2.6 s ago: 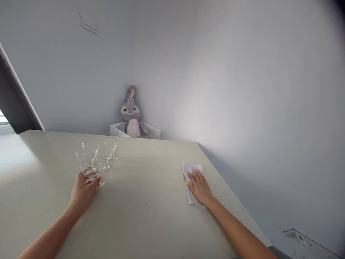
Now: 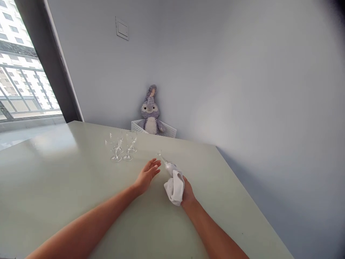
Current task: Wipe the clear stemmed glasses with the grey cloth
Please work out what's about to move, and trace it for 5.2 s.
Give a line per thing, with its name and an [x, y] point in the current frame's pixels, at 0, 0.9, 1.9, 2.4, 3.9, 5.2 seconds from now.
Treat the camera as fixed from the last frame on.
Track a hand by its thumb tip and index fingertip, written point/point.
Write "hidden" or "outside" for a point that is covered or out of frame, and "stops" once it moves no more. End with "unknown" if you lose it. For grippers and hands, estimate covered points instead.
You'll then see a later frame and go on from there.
grey cloth: [175, 187] [165, 191] [173, 185] [166, 186] [171, 171] [178, 173]
clear stemmed glass: [168, 165] [160, 170] [161, 170] [161, 170] [162, 171] [176, 170]
left hand: [156, 166]/[158, 159] [158, 167]/[163, 164] [159, 168]/[164, 161] [161, 167]/[165, 168] [163, 170]/[165, 171] [175, 190]/[175, 190]
right hand: [176, 172]/[175, 177] [164, 183]/[159, 183] [173, 177]/[168, 179] [169, 178]/[164, 178] [166, 184]/[163, 173] [179, 174]/[176, 167]

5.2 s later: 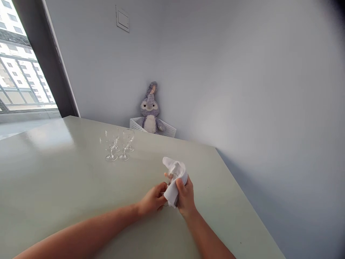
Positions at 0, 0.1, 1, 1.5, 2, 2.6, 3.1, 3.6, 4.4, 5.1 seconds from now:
grey cloth: [175, 180] [166, 187] [170, 196] [170, 196] [170, 196] [167, 192] [179, 200] [193, 179] [171, 191] [169, 199]
clear stemmed glass: [174, 175] [170, 176] [167, 168] [207, 156] [210, 156] stops
clear stemmed glass: [124, 148] [124, 148] [124, 148] [124, 148] [124, 148] [124, 148] [133, 147] [161, 164] [162, 176] [168, 178]
left hand: [171, 195]/[172, 195] [169, 191]/[169, 192] [160, 178]/[163, 175] [156, 174]/[157, 169] [143, 165]/[139, 158] [132, 151]/[120, 151] [139, 152]/[134, 152] [157, 164]/[157, 161] [167, 181]/[165, 170] [164, 177]/[169, 172]
right hand: [177, 178]/[174, 170] [167, 183]/[164, 177] [156, 172]/[154, 170] [202, 157]/[202, 157] [205, 161]/[208, 160] [168, 186]/[166, 179] [176, 179]/[177, 189] [194, 175]/[190, 172] [168, 188]/[166, 181] [170, 188]/[165, 186]

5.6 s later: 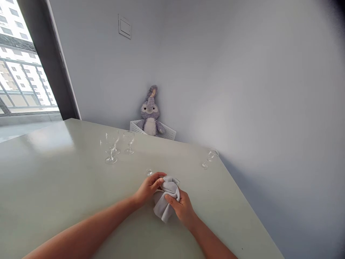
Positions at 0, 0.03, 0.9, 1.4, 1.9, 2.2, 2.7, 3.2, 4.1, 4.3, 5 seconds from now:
grey cloth: [167, 199] [166, 199] [167, 201] [174, 198] [174, 184] [183, 181] [172, 208] [170, 209] [178, 205] [179, 191] [179, 191]
clear stemmed glass: [166, 182] [166, 182] [165, 182] [166, 181] [158, 173] [154, 169] [163, 176] [166, 182] [165, 193] [165, 187] [173, 197]
left hand: [164, 179]/[168, 176] [164, 180]/[168, 175] [165, 182]/[168, 174] [166, 185]/[169, 173] [157, 170]/[160, 165] [151, 165]/[153, 161] [160, 175]/[162, 169] [164, 180]/[164, 171] [161, 196]/[153, 202] [161, 185]/[161, 194] [167, 200]/[167, 203]
right hand: [167, 194]/[164, 190] [169, 192]/[165, 188] [172, 191]/[166, 186] [176, 184]/[169, 183] [177, 186]/[175, 174] [193, 174]/[187, 172] [180, 183]/[175, 175] [172, 187]/[170, 185] [179, 205]/[180, 210] [185, 194]/[183, 197] [177, 182]/[178, 193]

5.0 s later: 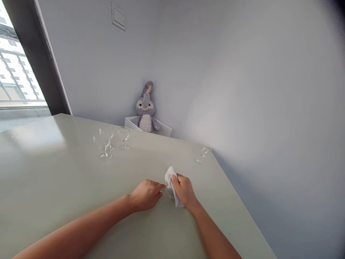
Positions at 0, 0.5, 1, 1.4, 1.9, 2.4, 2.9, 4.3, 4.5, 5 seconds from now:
grey cloth: [174, 185] [182, 187] [161, 190] [160, 192] [161, 197] [163, 192] [151, 212] [151, 212] [148, 199] [172, 179]
clear stemmed glass: [168, 191] [173, 185] [167, 169] [169, 169] [155, 170] [144, 155] [171, 162] [194, 150] stops
clear stemmed glass: [125, 139] [125, 139] [125, 139] [125, 139] [125, 139] [125, 139] [125, 139] [125, 139] [126, 139] [150, 150]
left hand: [162, 194]/[162, 197] [164, 189]/[167, 186] [163, 186]/[166, 177] [163, 182]/[165, 178] [160, 178]/[160, 166] [149, 159]/[146, 150] [168, 174]/[164, 151] [115, 142]/[121, 143] [116, 141]/[125, 138] [142, 149]/[144, 150]
right hand: [172, 176]/[173, 186] [183, 171]/[180, 175] [163, 183]/[157, 182] [163, 180]/[159, 177] [160, 184]/[157, 189] [168, 180]/[165, 185] [165, 169]/[162, 171] [139, 205]/[140, 192] [134, 217]/[138, 207] [172, 171]/[173, 170]

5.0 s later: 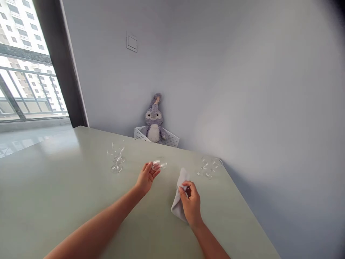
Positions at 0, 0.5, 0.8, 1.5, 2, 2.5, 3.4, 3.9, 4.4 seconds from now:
grey cloth: [181, 196] [177, 201] [172, 200] [168, 205] [171, 199] [171, 202] [166, 204] [170, 201] [179, 190]
clear stemmed glass: [158, 165] [165, 177] [170, 183] [173, 185] [173, 184] [171, 184] [172, 185] [176, 184] [172, 184]
left hand: [151, 163]/[152, 164] [163, 177]/[163, 174] [169, 182]/[169, 181] [170, 185]/[174, 178] [170, 185]/[174, 176] [170, 185]/[174, 175] [169, 181]/[173, 175] [165, 184]/[171, 178] [163, 188]/[160, 192]
right hand: [181, 188]/[182, 186] [179, 191]/[175, 181] [171, 202]/[167, 184] [173, 196]/[169, 186] [175, 192]/[172, 184] [175, 193]/[171, 184] [171, 197]/[168, 186] [175, 194]/[172, 184] [188, 191]/[179, 184]

